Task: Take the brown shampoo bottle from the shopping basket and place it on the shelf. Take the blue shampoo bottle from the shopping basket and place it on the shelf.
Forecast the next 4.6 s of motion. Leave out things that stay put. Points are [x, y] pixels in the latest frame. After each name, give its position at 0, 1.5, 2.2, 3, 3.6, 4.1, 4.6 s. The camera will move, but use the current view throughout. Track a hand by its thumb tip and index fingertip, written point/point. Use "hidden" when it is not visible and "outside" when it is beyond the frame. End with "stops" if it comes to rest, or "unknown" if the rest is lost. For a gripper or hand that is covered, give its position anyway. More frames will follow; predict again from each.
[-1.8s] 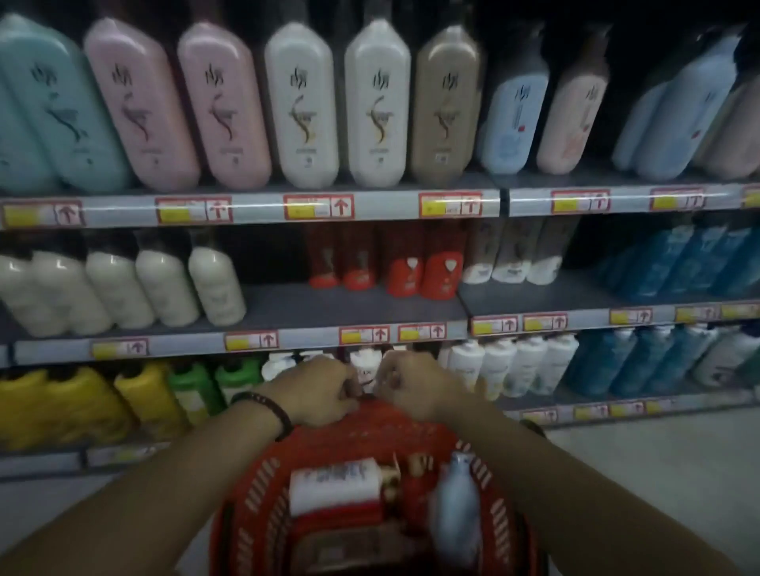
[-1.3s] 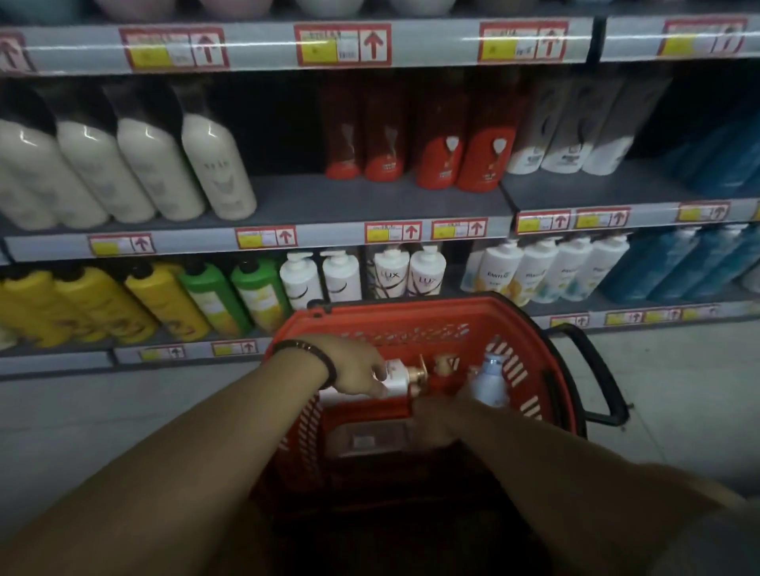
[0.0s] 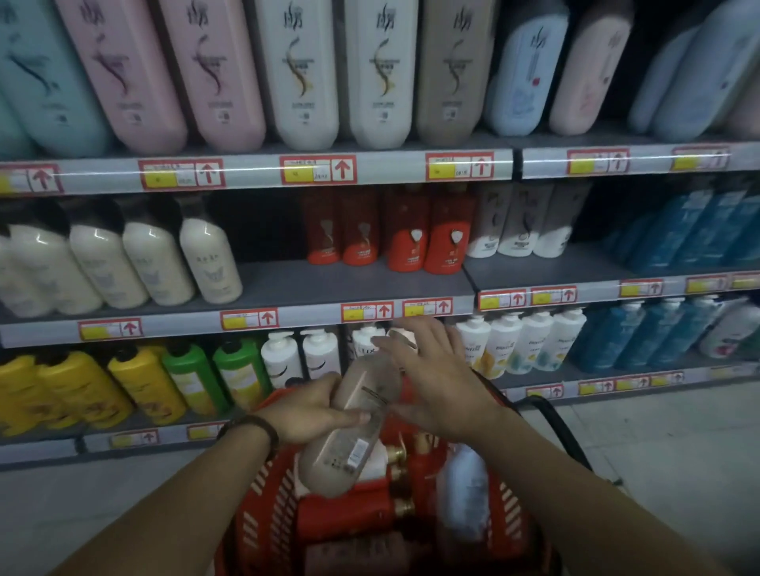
brown pump shampoo bottle: [353, 422] [401, 306] [543, 47] [505, 73] [506, 97] stops
light blue pump bottle: [463, 493] [463, 493] [463, 493] [463, 493] [463, 493] [462, 501] [421, 466]
left hand: [374, 417]/[362, 393] [414, 278]/[386, 272] [555, 122]/[523, 61] [548, 145]/[522, 91] [433, 389]/[427, 376] [418, 496]/[400, 485] [409, 467]/[396, 442]
right hand: [387, 406]/[380, 343] [422, 311]/[419, 286] [571, 55]/[566, 24] [540, 62]/[541, 50] [465, 355]/[476, 370] [458, 481]/[466, 473] [394, 444]/[415, 434]

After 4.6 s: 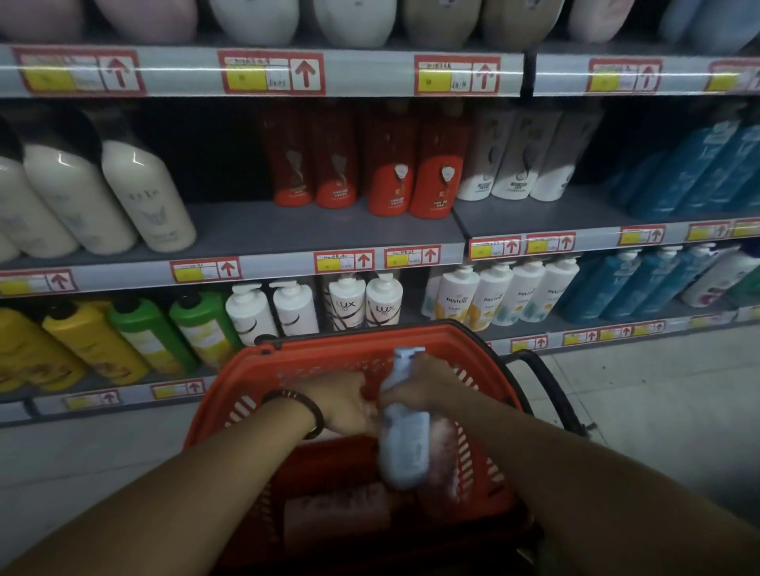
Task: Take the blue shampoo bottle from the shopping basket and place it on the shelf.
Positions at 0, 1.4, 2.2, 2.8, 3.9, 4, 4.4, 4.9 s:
light blue pump bottle: [404, 428] [599, 24] outside outside outside stops
small pink pump bottle: [443, 457] hidden hidden hidden [441, 468] [439, 469] [422, 456] [390, 365]
left hand: [390, 430]/[377, 403] [491, 98]/[469, 69] [638, 75]/outside [628, 79]/outside [380, 439]/[386, 432] [381, 418]/[394, 420] [356, 413]/[359, 407] [375, 401]/[392, 341]
right hand: [374, 405]/[397, 392] [489, 166]/[491, 106] outside outside [411, 456]/[446, 414] [397, 439]/[448, 405] [397, 425]/[411, 421] [400, 313]/[395, 317]

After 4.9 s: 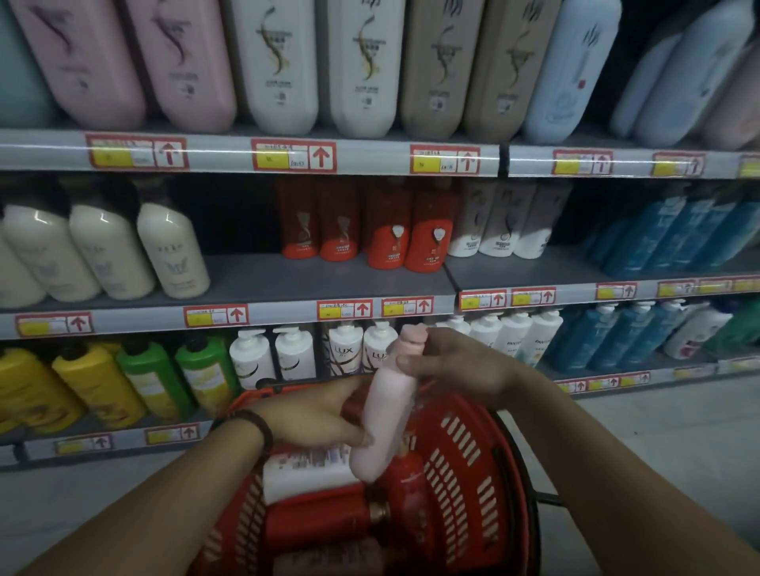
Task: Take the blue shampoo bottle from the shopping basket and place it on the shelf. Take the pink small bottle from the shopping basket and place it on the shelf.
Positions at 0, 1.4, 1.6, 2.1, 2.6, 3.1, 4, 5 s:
small pink pump bottle: [387, 406] [621, 145] [679, 79] [647, 67] [631, 70] stops
left hand: [371, 443]/[389, 385] [614, 214]/[573, 172] [655, 164]/[641, 129] [643, 149]/[623, 121] [640, 162]/[631, 127] [485, 326]/[475, 324] [320, 445]/[311, 445] [295, 472]/[309, 423]
right hand: [396, 358]/[391, 362] [627, 158]/[648, 113] [684, 83]/[712, 43] [657, 64]/[668, 40] [651, 72]/[658, 64] [484, 236]/[487, 242] [327, 485]/[347, 455] [356, 503]/[344, 452]

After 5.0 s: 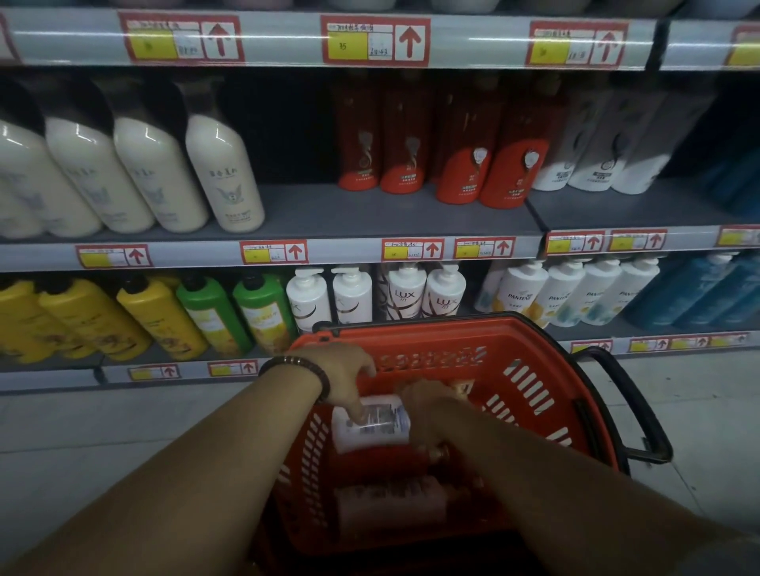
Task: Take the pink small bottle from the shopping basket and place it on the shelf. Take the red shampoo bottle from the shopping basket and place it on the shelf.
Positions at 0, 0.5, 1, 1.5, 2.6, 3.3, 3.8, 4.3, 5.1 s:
white bottle with gold pump: [373, 422] [398, 369] [505, 236] [604, 198] [717, 163] stops
red bottle with gold pump: hidden [489, 437] [489, 437] [489, 437] [489, 437] [489, 437] [489, 437] [475, 447] [482, 449]
left hand: [366, 420]/[374, 369] [426, 363]/[407, 340] [508, 247]/[487, 220] [679, 174]/[607, 160] [738, 162]/[715, 137] [633, 205]/[663, 195] [441, 329]/[456, 336] [424, 430]/[419, 416] [450, 449]/[436, 419]
right hand: [420, 449]/[405, 398] [421, 364]/[404, 314] [466, 307]/[473, 257] [573, 270]/[609, 252] [706, 212]/[724, 185] [669, 227]/[670, 216] [485, 336]/[489, 328] [454, 421]/[439, 407] [487, 410]/[470, 385]

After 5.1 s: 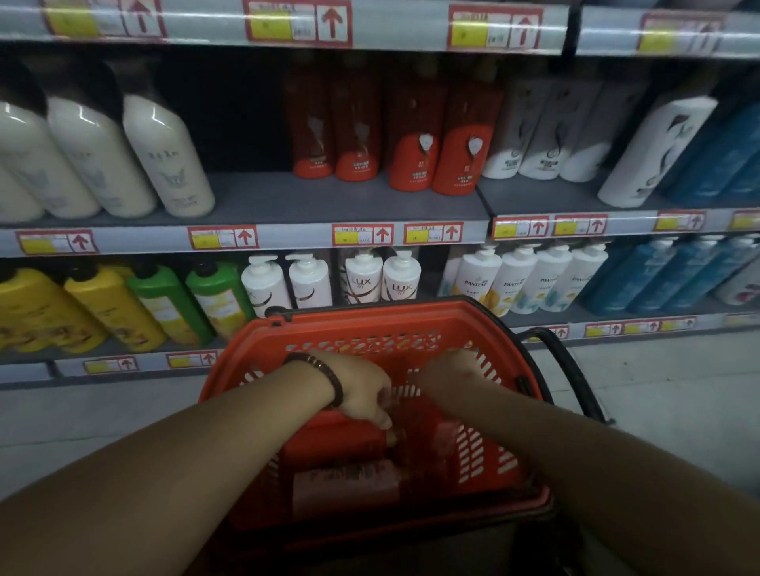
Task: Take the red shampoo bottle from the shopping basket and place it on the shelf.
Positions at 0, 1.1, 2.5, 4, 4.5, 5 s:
red bottle with gold pump: [430, 428] [444, 267] [487, 157] stops
red bottle with gold pump: [335, 442] [335, 442] hidden [326, 426] [356, 409] [376, 278]
left hand: [392, 424]/[384, 399] [437, 330]/[428, 272] [476, 193]/[456, 169] [327, 398]/[326, 387] [353, 434]/[359, 382] [394, 290]/[379, 258]
right hand: [437, 391]/[423, 367] [418, 310]/[431, 273] [478, 244]/[485, 226] [369, 437]/[366, 425] [383, 406]/[398, 418] [405, 286]/[396, 284]

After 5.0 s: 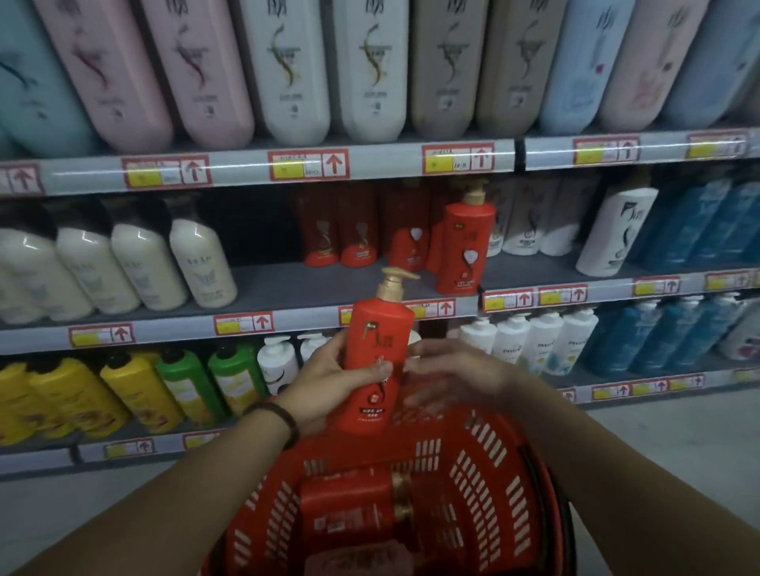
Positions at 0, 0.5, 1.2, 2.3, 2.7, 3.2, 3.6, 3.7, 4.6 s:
red bottle with gold pump: [374, 360] [399, 282] [420, 243] [414, 244] stops
red bottle with gold pump: [348, 493] [348, 493] [348, 493] [348, 493] [337, 498] [333, 470] [333, 428] [335, 410] [350, 279]
left hand: [392, 368]/[379, 337] [414, 303]/[395, 270] [427, 250]/[399, 236] [343, 462]/[335, 458] [337, 460]/[328, 458] [332, 470]/[336, 432] [373, 437]/[371, 420] [379, 411]/[374, 398] [387, 295]/[336, 265]
right hand: [402, 364]/[396, 360] [414, 315]/[416, 291] [414, 326]/[419, 309] [372, 490]/[382, 460] [366, 496]/[370, 470] [374, 516]/[360, 459] [398, 431]/[368, 377] [387, 401]/[369, 350] [344, 345]/[373, 320]

